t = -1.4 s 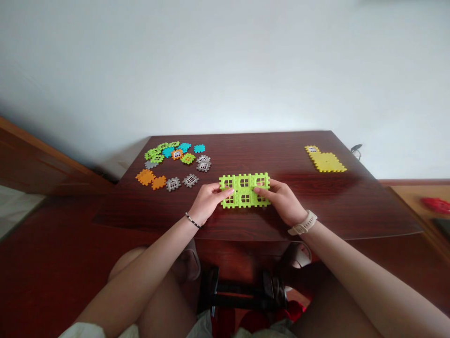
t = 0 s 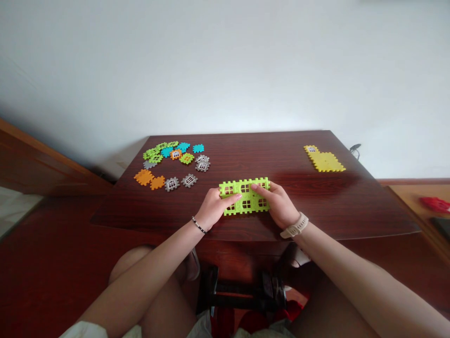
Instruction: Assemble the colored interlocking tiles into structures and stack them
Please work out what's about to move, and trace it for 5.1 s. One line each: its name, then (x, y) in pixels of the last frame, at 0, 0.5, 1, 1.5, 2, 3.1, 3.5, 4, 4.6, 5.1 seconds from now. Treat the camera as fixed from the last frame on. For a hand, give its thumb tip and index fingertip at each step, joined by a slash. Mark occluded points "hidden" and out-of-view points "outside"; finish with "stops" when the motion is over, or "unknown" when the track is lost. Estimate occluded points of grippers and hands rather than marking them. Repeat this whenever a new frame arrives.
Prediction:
green six-window tile panel: (245, 196) (244, 185) (244, 186) (241, 180) (241, 181) (301, 151) (336, 153) (325, 156) stops
left hand: (244, 195)/(242, 195) (239, 190)/(238, 187) (240, 193)/(237, 193) (237, 192)/(232, 183) (235, 188)/(229, 179) (237, 189)/(238, 185) (238, 192)/(239, 189) (240, 194)/(241, 193) stops
right hand: (251, 185)/(250, 187) (251, 186)/(247, 184) (250, 186)/(245, 185) (257, 183)/(255, 175) (247, 192)/(263, 160) (288, 162)/(317, 136) (320, 155)/(350, 146) (312, 153)/(337, 147) (309, 156)/(332, 150) (309, 162)/(337, 150)

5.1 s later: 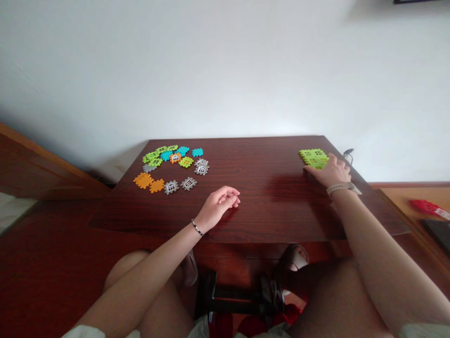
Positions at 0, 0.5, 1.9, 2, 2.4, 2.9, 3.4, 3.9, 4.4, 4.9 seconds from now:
left hand: (237, 196)/(239, 197) (238, 196)/(240, 196) (235, 199)/(237, 189) (235, 199)/(237, 189) (235, 199)/(236, 190) (235, 199)/(237, 189) (235, 199)/(237, 189) (235, 200)/(237, 189) (205, 176)/(200, 166) (206, 174)/(198, 165)
right hand: (304, 166)/(330, 155) (306, 166)/(331, 156) (239, 205)/(237, 190) stops

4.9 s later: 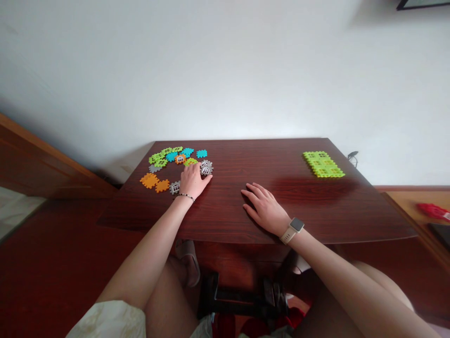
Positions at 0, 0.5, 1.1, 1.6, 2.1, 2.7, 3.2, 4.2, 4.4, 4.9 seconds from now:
gray tile with white window: (206, 170) (212, 168) (245, 188) (244, 190) (244, 194) (243, 193) (242, 196) stops
left hand: (210, 175)/(203, 167) (215, 172)/(211, 167) (237, 189)/(245, 190) (236, 192)/(247, 190) (241, 190)/(242, 197) (238, 188)/(241, 190) (245, 196)/(241, 195) (232, 183)/(239, 189) (234, 186)/(238, 188) (245, 201)/(241, 192)
right hand: (246, 205)/(242, 192) (245, 204)/(242, 191) (245, 203)/(250, 175) (246, 201)/(245, 182) (243, 204)/(242, 187) (244, 201)/(243, 184) (241, 206)/(240, 189) stops

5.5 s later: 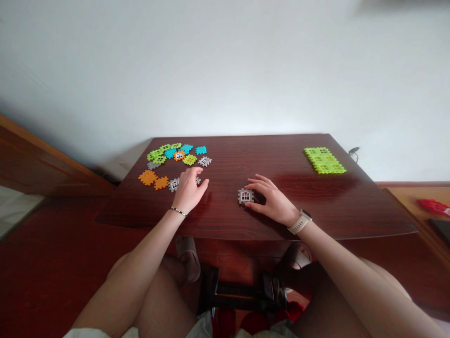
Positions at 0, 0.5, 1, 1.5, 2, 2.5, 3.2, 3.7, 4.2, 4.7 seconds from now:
gray tile with white window: (196, 181) (193, 182) (200, 185) (228, 192) (238, 194) (234, 187) (231, 190) (237, 193) stops
left hand: (206, 180)/(204, 173) (197, 185)/(196, 175) (205, 188)/(205, 174) (232, 202)/(237, 180) (240, 205)/(238, 176) (233, 188)/(231, 181) (230, 199)/(234, 182) (233, 199)/(240, 190) (236, 200)/(239, 192) (237, 202)/(241, 191)
right hand: (247, 204)/(245, 190) (251, 206)/(245, 192) (251, 207)/(245, 190) (245, 201)/(241, 182) (243, 198)/(245, 191) (246, 191)/(246, 186) (247, 206)/(242, 185) (247, 203)/(242, 184) stops

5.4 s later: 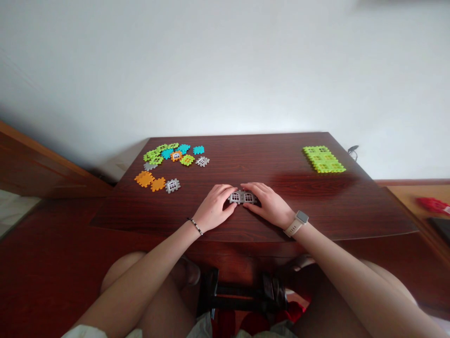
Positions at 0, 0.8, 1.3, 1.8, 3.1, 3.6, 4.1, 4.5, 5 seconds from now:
left hand: (235, 202)/(241, 191) (236, 203)/(241, 194) (236, 203)/(242, 202) (236, 204)/(243, 201) (239, 205)/(247, 202) (239, 205)/(248, 200) (239, 205)/(248, 201) (239, 205)/(248, 195) (233, 204)/(239, 187)
right hand: (245, 203)/(239, 187) (244, 203)/(239, 187) (245, 203)/(239, 188) (244, 203)/(239, 188) (245, 202)/(239, 188) (245, 203)/(238, 187) (245, 203)/(238, 188) (246, 202)/(238, 186) (257, 204)/(248, 181)

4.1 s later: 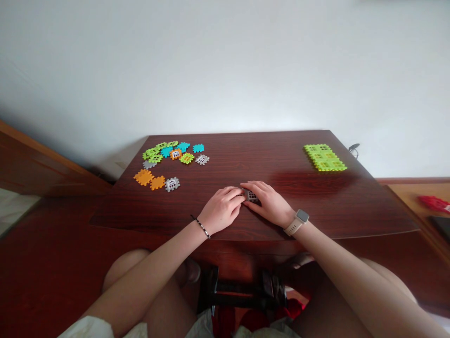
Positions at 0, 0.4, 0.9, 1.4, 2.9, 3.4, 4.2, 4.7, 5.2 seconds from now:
left hand: (240, 203)/(249, 200) (240, 203)/(249, 194) (234, 203)/(240, 185) (231, 201)/(238, 184) (230, 198)/(241, 188) (230, 197)/(241, 190) (229, 197)/(235, 184) (168, 168)/(156, 165) (166, 171)/(158, 170)
right hand: (246, 201)/(239, 186) (247, 201)/(239, 185) (258, 203)/(249, 180) (261, 199)/(253, 178) (261, 197)/(250, 185) stops

